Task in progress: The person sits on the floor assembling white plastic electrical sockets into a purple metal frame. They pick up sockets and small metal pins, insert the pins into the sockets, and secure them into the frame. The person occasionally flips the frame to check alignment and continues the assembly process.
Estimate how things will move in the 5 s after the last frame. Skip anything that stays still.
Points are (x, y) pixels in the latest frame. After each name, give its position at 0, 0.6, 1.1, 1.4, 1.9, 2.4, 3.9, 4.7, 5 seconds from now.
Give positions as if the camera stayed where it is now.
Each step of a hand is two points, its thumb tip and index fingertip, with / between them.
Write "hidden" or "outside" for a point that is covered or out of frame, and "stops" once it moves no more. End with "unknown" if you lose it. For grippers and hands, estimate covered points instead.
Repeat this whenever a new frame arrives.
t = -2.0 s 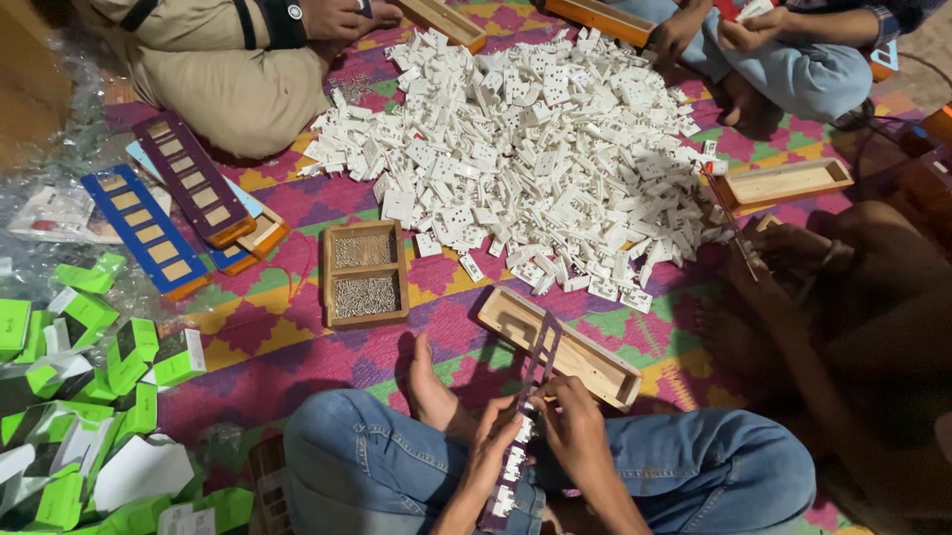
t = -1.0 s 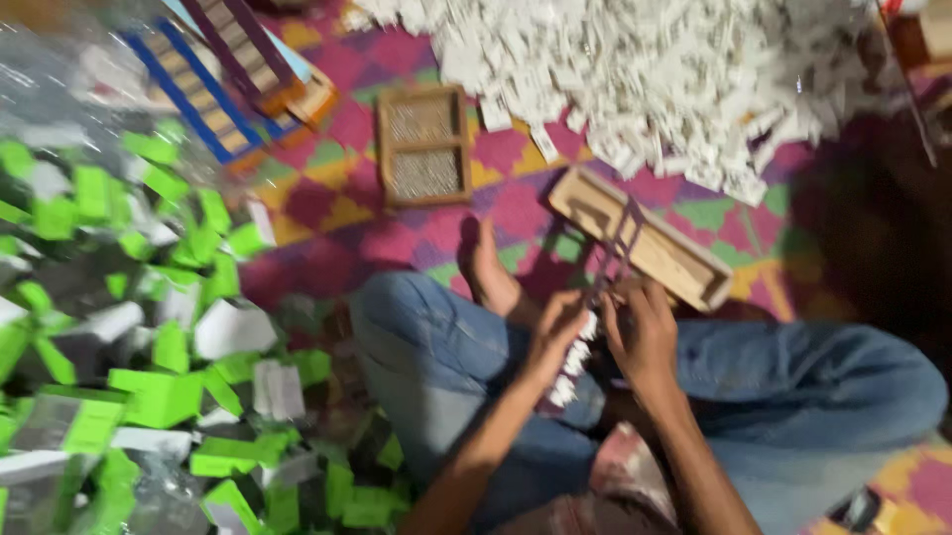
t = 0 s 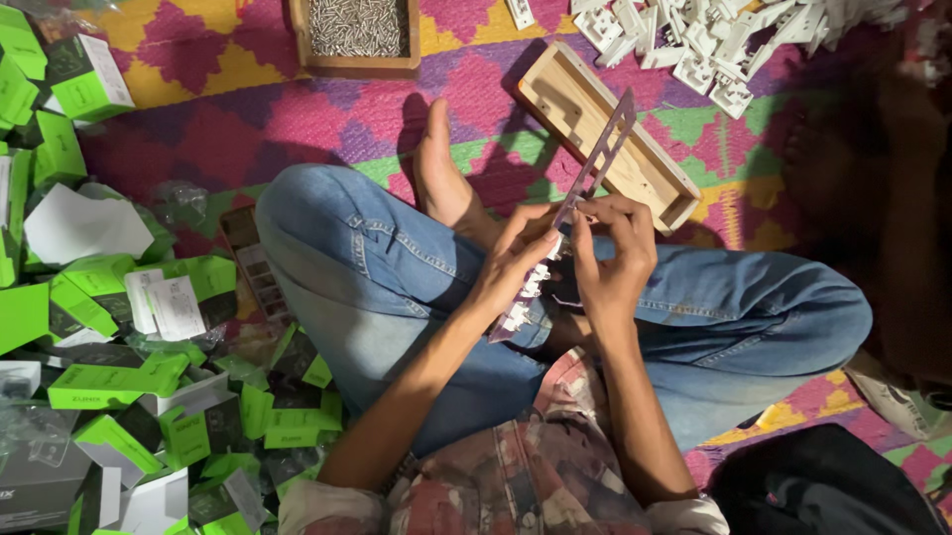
purple frame with white sockets: (564, 218) (562, 221) (564, 219) (566, 220) (566, 222) (565, 218) (573, 225) (685, 261) (708, 269)
left hand: (551, 236)/(556, 210) (548, 239)/(554, 213) (550, 239)/(558, 212) (550, 240)/(558, 212) (551, 239)/(560, 213) (549, 240)/(557, 212) (553, 251)/(563, 219) (629, 336)/(629, 280) (646, 346)/(645, 288)
right hand: (578, 214)/(583, 207) (575, 217)/(582, 210) (578, 218)/(585, 209) (578, 215)/(588, 210) (577, 218)/(585, 207) (575, 218)/(587, 211) (583, 227)/(595, 217) (682, 297)/(712, 283) (710, 312)/(743, 298)

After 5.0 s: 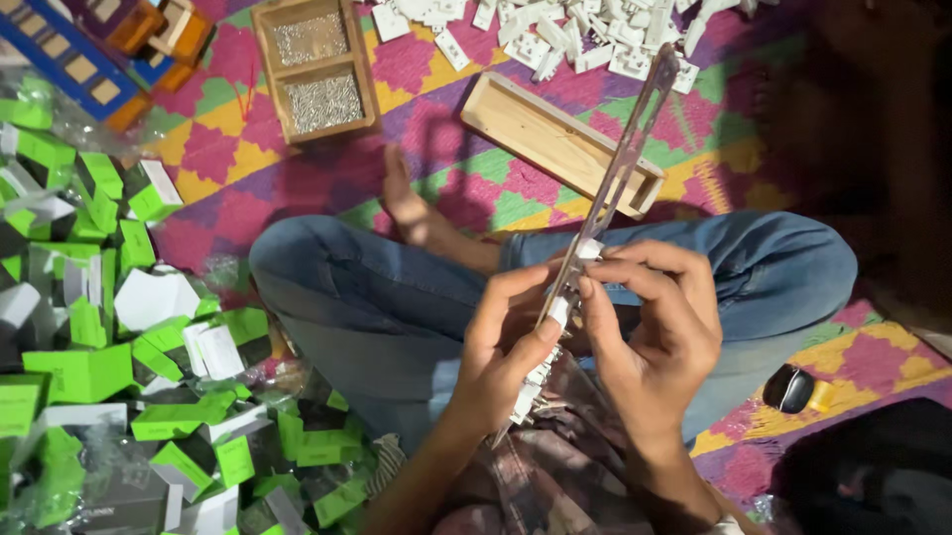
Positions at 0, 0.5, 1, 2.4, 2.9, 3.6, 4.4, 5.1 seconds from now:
purple frame with white sockets: (585, 245) (586, 245) (582, 244) (584, 250) (584, 250) (583, 248) (568, 253) (564, 258)
left hand: (554, 327)/(550, 274) (554, 328)/(549, 274) (553, 327)/(549, 272) (554, 326)/(553, 272) (554, 327)/(551, 276) (552, 326)/(552, 276) (553, 300)/(553, 248) (550, 295)/(547, 246)
right hand: (585, 284)/(600, 265) (584, 279)/(606, 263) (586, 274)/(611, 266) (585, 284)/(608, 270) (584, 277)/(610, 269) (585, 282)/(606, 275) (603, 268)/(631, 273) (603, 269)/(609, 252)

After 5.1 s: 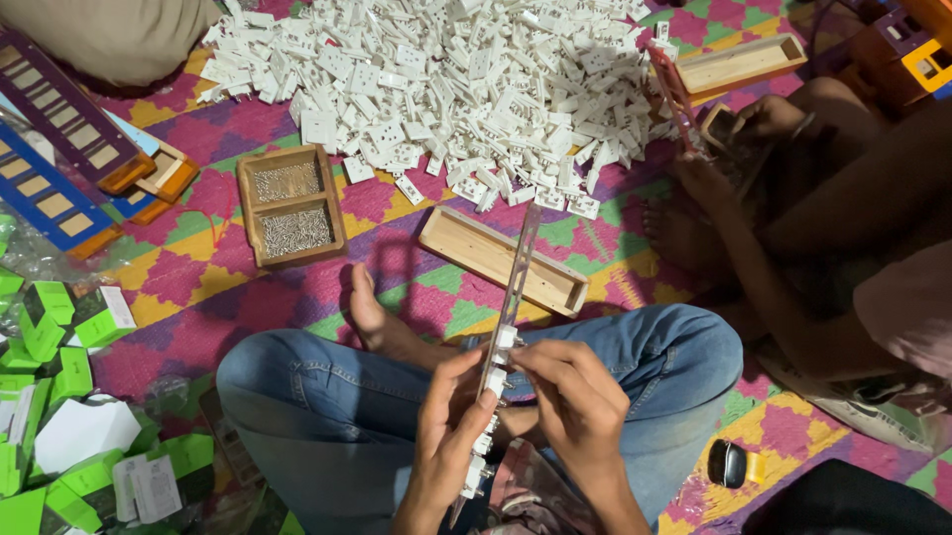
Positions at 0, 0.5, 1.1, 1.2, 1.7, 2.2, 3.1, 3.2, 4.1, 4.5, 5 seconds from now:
purple frame with white sockets: (495, 361) (498, 359) (504, 359) (504, 360) (506, 360) (509, 340) stops
left hand: (489, 396)/(483, 355) (497, 401)/(491, 359) (500, 405)/(493, 363) (502, 403)/(494, 361) (504, 407)/(499, 363) (498, 413)/(493, 367) (506, 416)/(497, 371) (501, 416)/(495, 373) stops

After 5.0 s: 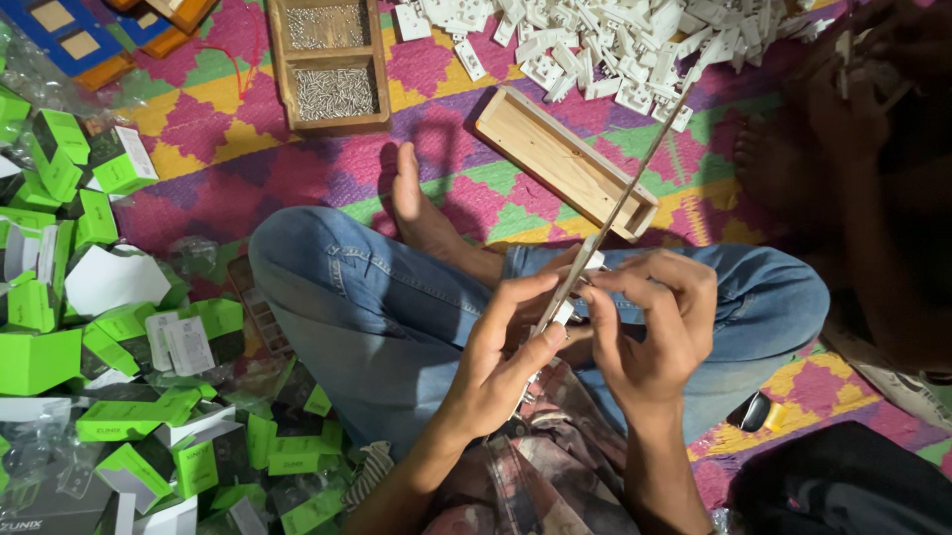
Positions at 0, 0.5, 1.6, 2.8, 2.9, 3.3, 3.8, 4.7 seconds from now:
left hand: (557, 331)/(560, 285) (556, 333)/(554, 287) (570, 337)/(566, 288) (573, 340)/(570, 293) (578, 339)/(575, 295) (580, 337)/(577, 290) (574, 334)/(570, 288) (563, 293)/(559, 247)
right hand: (582, 282)/(604, 276) (578, 292)/(609, 281) (592, 279)/(613, 266) (610, 267)/(642, 271) (620, 265)/(640, 265) (628, 260)/(641, 255) (616, 266)/(633, 255) (644, 234)/(656, 221)

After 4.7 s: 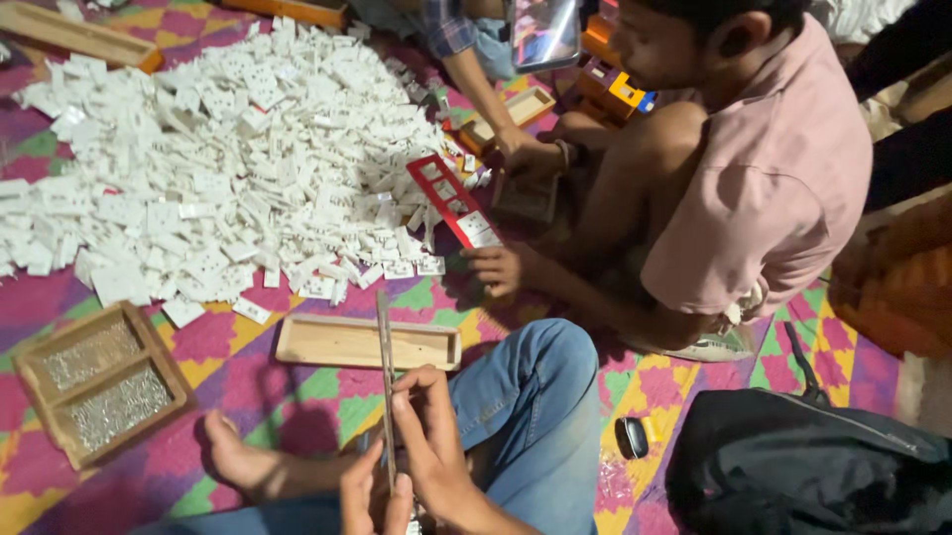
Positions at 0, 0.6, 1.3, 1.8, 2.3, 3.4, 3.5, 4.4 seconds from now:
purple frame with white sockets: (390, 438) (385, 436) (393, 453) (392, 455) (392, 447) (363, 390) (363, 376) (360, 363)
left hand: (398, 475)/(373, 441) (389, 475)/(371, 438) (402, 484)/(377, 442) (398, 482)/(378, 440) (401, 484)/(382, 441) (369, 441)/(342, 380) (364, 418)/(339, 361) (348, 405)/(325, 354)
right hand: (396, 404)/(399, 390) (394, 429)/(399, 410) (397, 422)/(402, 401) (399, 426)/(401, 404) (399, 430)/(402, 405) (415, 375)/(418, 361) (411, 365)/(414, 363) (421, 347)/(424, 337)

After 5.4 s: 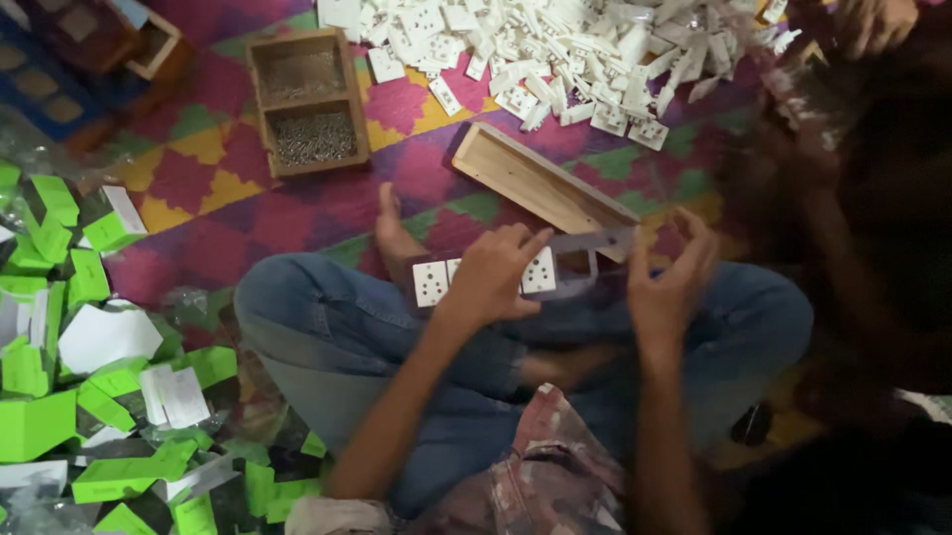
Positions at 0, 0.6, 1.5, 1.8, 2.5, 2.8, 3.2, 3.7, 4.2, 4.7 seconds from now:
narrow white plastic switch module: hidden hidden (581, 270) (574, 272) (563, 275) (562, 267) (560, 257) (567, 276) (580, 276) (580, 278)
small metal pin: hidden hidden hidden hidden hidden hidden hidden hidden (620, 270) (593, 265)
left hand: (536, 305)/(547, 231) (538, 312)/(541, 242) (547, 310)/(555, 237) (549, 311)/(555, 237) (550, 310)/(560, 243) (541, 312)/(536, 266) (553, 299)/(551, 247) (557, 312)/(549, 243) (573, 305)/(561, 243) (575, 302)/(573, 246)
right hand: (642, 233)/(679, 212) (575, 132)/(577, 125) (576, 268)/(594, 258) (570, 268)/(588, 264) (494, 174)/(501, 161) (343, 144)/(328, 131) (335, 142)/(317, 133) (374, 112)/(379, 110) (621, 258)/(618, 249) (604, 266)/(598, 257)

